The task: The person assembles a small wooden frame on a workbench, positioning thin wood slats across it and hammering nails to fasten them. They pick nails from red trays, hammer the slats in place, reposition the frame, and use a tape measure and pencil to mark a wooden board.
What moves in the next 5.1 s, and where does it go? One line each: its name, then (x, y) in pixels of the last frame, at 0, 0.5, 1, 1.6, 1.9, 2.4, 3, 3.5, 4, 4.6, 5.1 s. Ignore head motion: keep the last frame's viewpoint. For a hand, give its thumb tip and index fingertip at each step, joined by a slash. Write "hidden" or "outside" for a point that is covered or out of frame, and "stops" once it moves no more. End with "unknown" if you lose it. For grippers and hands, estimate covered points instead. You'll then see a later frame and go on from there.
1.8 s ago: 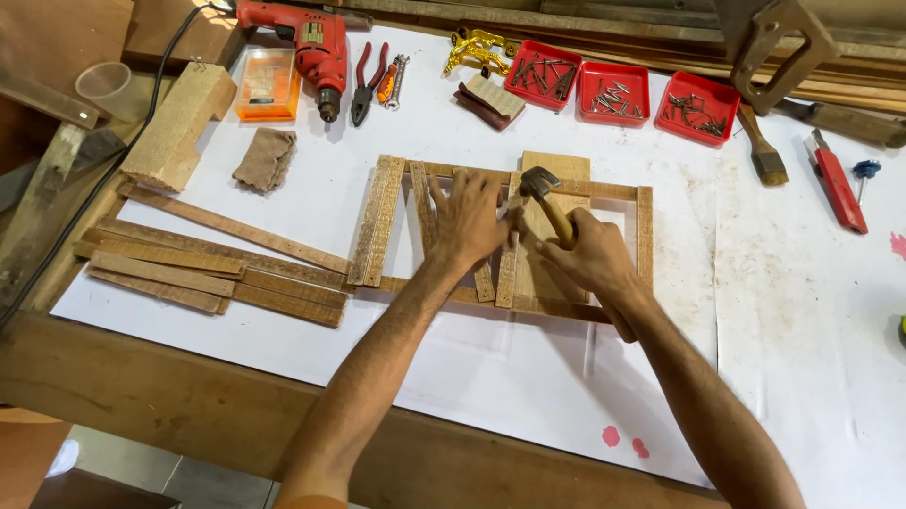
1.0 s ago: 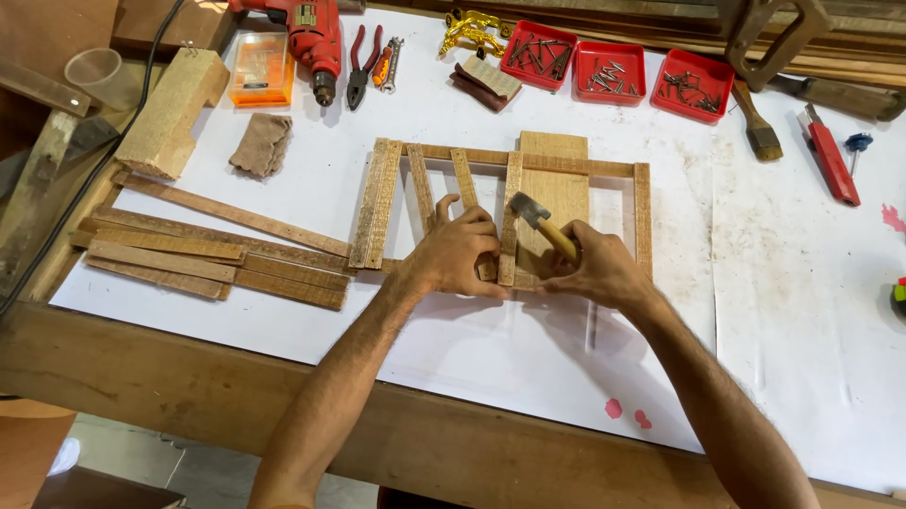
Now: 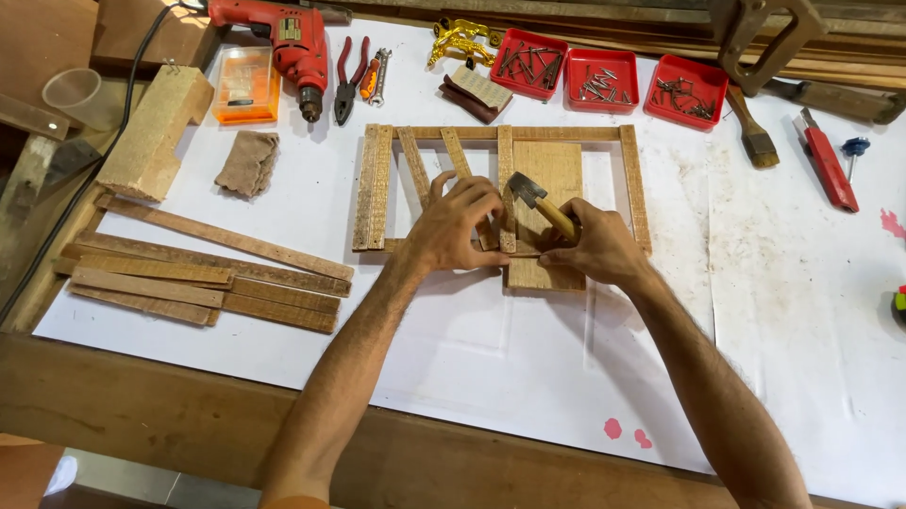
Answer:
claw hammer with wooden handle: (575, 233) (575, 232) (688, 223) (743, 271) (745, 276) (743, 289) (743, 289) (743, 289) (743, 289) (742, 277) (763, 253)
small metal nail: hidden hidden hidden hidden hidden hidden hidden hidden (738, 119) (718, 180) (589, 166)
left hand: (510, 267)/(492, 210) (503, 265)/(495, 245) (576, 262)/(562, 239) (712, 290)/(704, 276) (721, 274)/(717, 258) (724, 148)/(712, 139) (699, 103)/(692, 91) (689, 107)/(690, 95) (742, 125)/(736, 113) (746, 183)/(739, 179) (594, 176)/(595, 155)
right hand: (543, 262)/(558, 227) (541, 261)/(556, 225) (664, 220)/(691, 209) (741, 269)/(757, 261) (741, 268)/(758, 255) (741, 142)/(744, 137) (704, 106)/(703, 99) (700, 108)/(702, 90) (740, 124)/(744, 123) (718, 252)/(749, 241) (732, 211)/(737, 211)

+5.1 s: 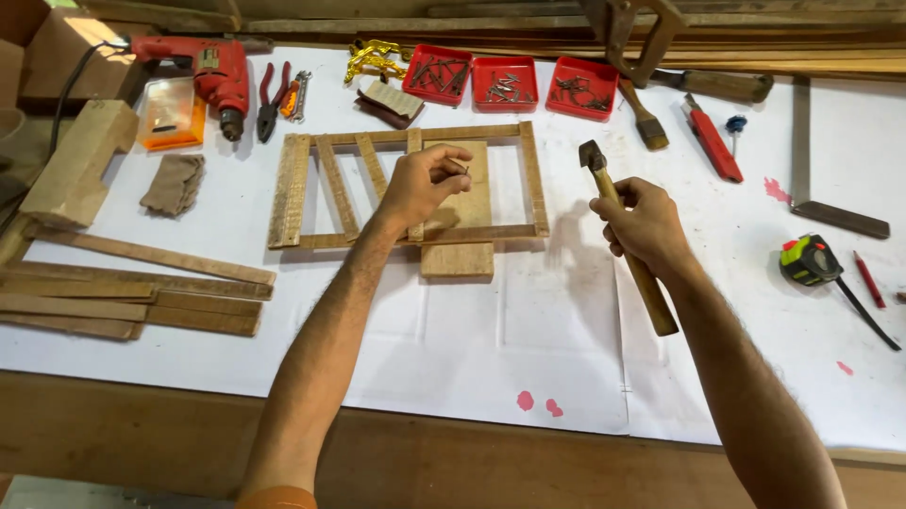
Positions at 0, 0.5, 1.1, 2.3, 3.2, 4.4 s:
claw hammer with wooden handle: (628, 240) (507, 258) (504, 270) (487, 264) (490, 273) (480, 270)
small metal nail: (464, 171) (413, 222) (418, 223) (418, 221) (414, 224) (411, 229)
left hand: (469, 180)/(470, 160) (418, 219)/(415, 213) (423, 223)/(419, 219) (427, 228)/(417, 227) (413, 235)/(408, 223) (409, 240)/(411, 224)
right hand: (593, 202)/(603, 203) (469, 224)/(475, 228) (466, 236)/(470, 243) (447, 223)/(458, 249) (446, 229)/(460, 254) (434, 232)/(452, 257)

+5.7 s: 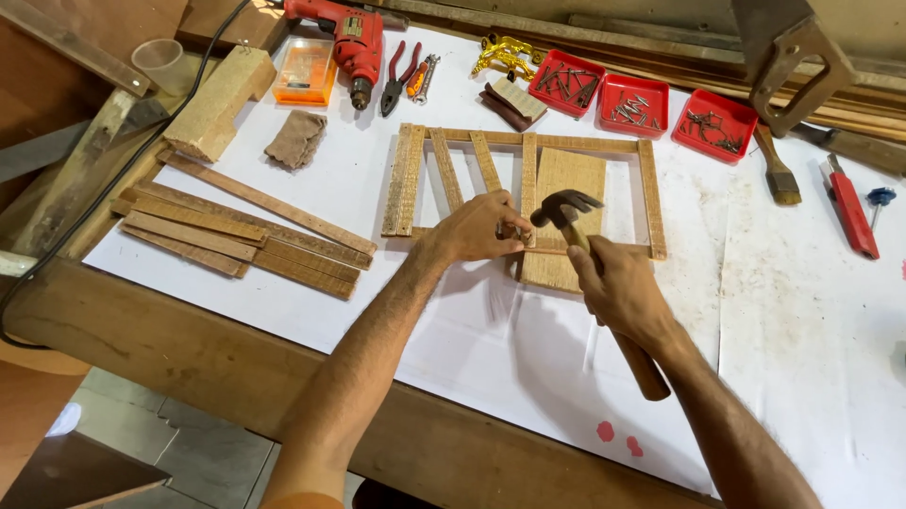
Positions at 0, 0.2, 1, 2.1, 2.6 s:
claw hammer with wooden handle: (607, 294) (606, 306) (603, 305) (680, 275) (686, 284)
left hand: (523, 253)/(526, 237) (522, 252)/(529, 231) (523, 255)/(530, 224) (550, 226)/(522, 199) (532, 215)/(507, 217)
right hand: (571, 256)/(578, 278) (565, 260)/(576, 281) (562, 261)/(573, 279) (650, 240)/(673, 240) (658, 246)/(673, 249)

